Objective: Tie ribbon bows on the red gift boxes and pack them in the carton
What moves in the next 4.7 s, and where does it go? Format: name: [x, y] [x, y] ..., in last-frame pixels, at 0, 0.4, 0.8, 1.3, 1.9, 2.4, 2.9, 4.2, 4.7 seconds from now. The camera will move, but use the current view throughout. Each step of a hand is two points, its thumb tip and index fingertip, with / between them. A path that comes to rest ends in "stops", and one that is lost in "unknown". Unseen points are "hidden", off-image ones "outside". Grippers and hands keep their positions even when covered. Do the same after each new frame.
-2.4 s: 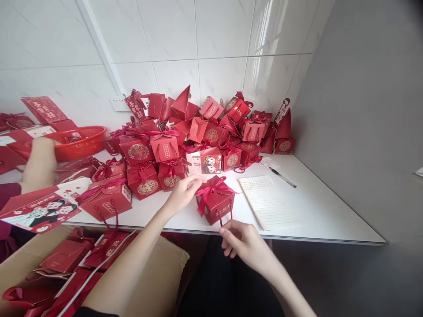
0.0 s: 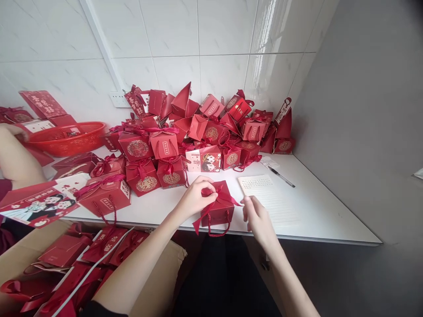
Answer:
left hand: [216, 195]/[215, 197] [216, 195]/[215, 196] [216, 194]/[216, 194] [209, 187]/[204, 192] [204, 191]/[202, 195] [207, 193]/[207, 198] [208, 196]/[220, 194] [219, 197]/[223, 197] [220, 197]/[223, 197]
right hand: [245, 198]/[241, 211] [233, 205]/[240, 220] [245, 208]/[253, 223] [217, 187]/[226, 191] [229, 186]/[237, 197] [231, 195]/[235, 185] [225, 218]/[218, 218] [247, 225]/[242, 229] [243, 219]/[240, 236]

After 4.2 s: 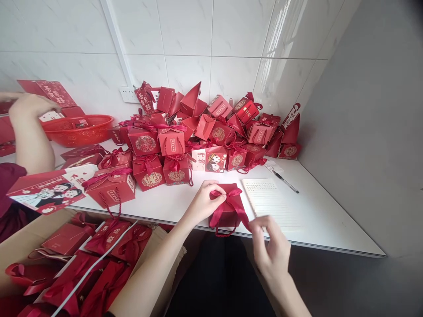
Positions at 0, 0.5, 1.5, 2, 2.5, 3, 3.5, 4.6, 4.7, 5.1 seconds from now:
left hand: [223, 196]/[226, 197] [224, 196]/[227, 197] [224, 197]/[228, 198] [225, 204]/[229, 201] [227, 202]/[229, 201] [227, 200]/[229, 201] [227, 200]/[229, 200] [220, 186]/[215, 191] [221, 187]/[212, 199] [216, 191]/[211, 202]
right hand: [250, 225]/[245, 229] [247, 219]/[243, 236] [207, 227]/[208, 242] [208, 228]/[208, 245] [206, 230]/[208, 246] [205, 234]/[211, 252] [213, 242]/[223, 261] [239, 190]/[245, 202] [240, 190]/[246, 203] [245, 192]/[249, 204]

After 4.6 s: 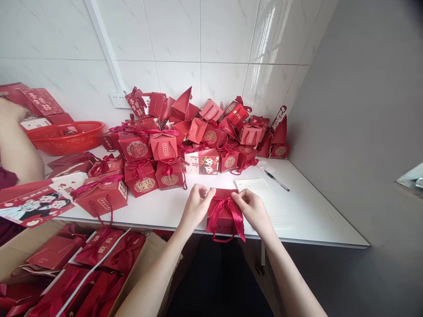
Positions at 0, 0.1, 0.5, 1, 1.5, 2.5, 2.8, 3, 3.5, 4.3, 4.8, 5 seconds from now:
left hand: [213, 189]/[208, 194] [214, 189]/[206, 202] [209, 194]/[204, 205] [212, 195]/[208, 205] [216, 194]/[225, 200] [221, 206]/[225, 203] [222, 204]/[227, 203] [223, 206]/[226, 204] [225, 205]/[227, 205] [225, 204]/[226, 205] [219, 187]/[218, 190] [219, 191]/[213, 200]
right hand: [232, 192]/[238, 203] [232, 192]/[238, 204] [237, 194]/[241, 205] [214, 234]/[218, 201] [219, 225]/[215, 220] [224, 226]/[217, 228] [225, 229]/[219, 230] [224, 229]/[217, 231] [250, 233]/[246, 228] [254, 232]/[265, 250] [231, 187]/[234, 193] [229, 195]/[235, 199]

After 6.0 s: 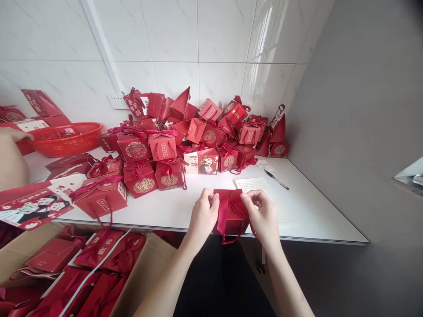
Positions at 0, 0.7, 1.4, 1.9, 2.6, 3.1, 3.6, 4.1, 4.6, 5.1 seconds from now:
red gift box with ribbon bow: [231, 212] [231, 210] [233, 212] [237, 217] [233, 212] [235, 211] [236, 212] [237, 211] [254, 218] [258, 226]
left hand: [217, 194]/[213, 203] [216, 195]/[214, 203] [231, 204]/[218, 202] [230, 213]/[224, 202] [232, 219]/[215, 190] [233, 222]/[216, 189] [214, 213]/[215, 193] [225, 196]/[223, 199] [257, 251]/[271, 260] [267, 270]/[281, 281]
right hand: [241, 193]/[245, 198] [231, 235]/[220, 226] [221, 267]/[204, 257] [240, 229]/[253, 194] [259, 225]/[259, 225] [251, 241]/[252, 249] [259, 225]/[263, 200] [239, 227]/[256, 189] [249, 235]/[298, 202] [252, 242]/[306, 206]

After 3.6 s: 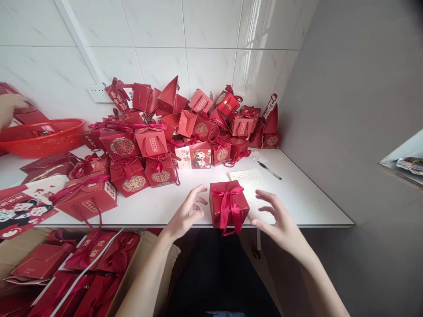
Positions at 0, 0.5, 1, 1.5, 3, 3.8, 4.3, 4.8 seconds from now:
red gift box with ribbon bow: [229, 205] [230, 204] [246, 211] [250, 219] [159, 196] [164, 190] [166, 195] [152, 196]
left hand: [206, 208]/[208, 187] [217, 191]/[215, 193] [249, 244]/[262, 253] [258, 263]/[272, 274] [159, 222]/[123, 171] [172, 223]/[131, 164] [167, 213]/[130, 168] [153, 219]/[114, 172]
right hand: [252, 216]/[255, 192] [233, 220]/[249, 181] [242, 228]/[289, 192] [244, 235]/[296, 195] [186, 229]/[169, 238] [187, 218]/[175, 220] [188, 233]/[175, 232] [192, 214]/[194, 172]

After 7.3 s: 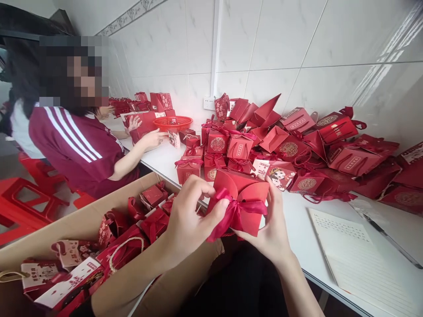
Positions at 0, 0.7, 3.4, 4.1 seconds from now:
black and clear pen: [391, 240] [391, 240] [382, 222] [369, 222]
left hand: [222, 201]/[215, 203] [233, 227]/[239, 220] outside [350, 304]/[343, 269]
right hand: [230, 225]/[267, 177] [233, 228]/[273, 179] [386, 232]/[385, 229] [351, 203]/[345, 211]

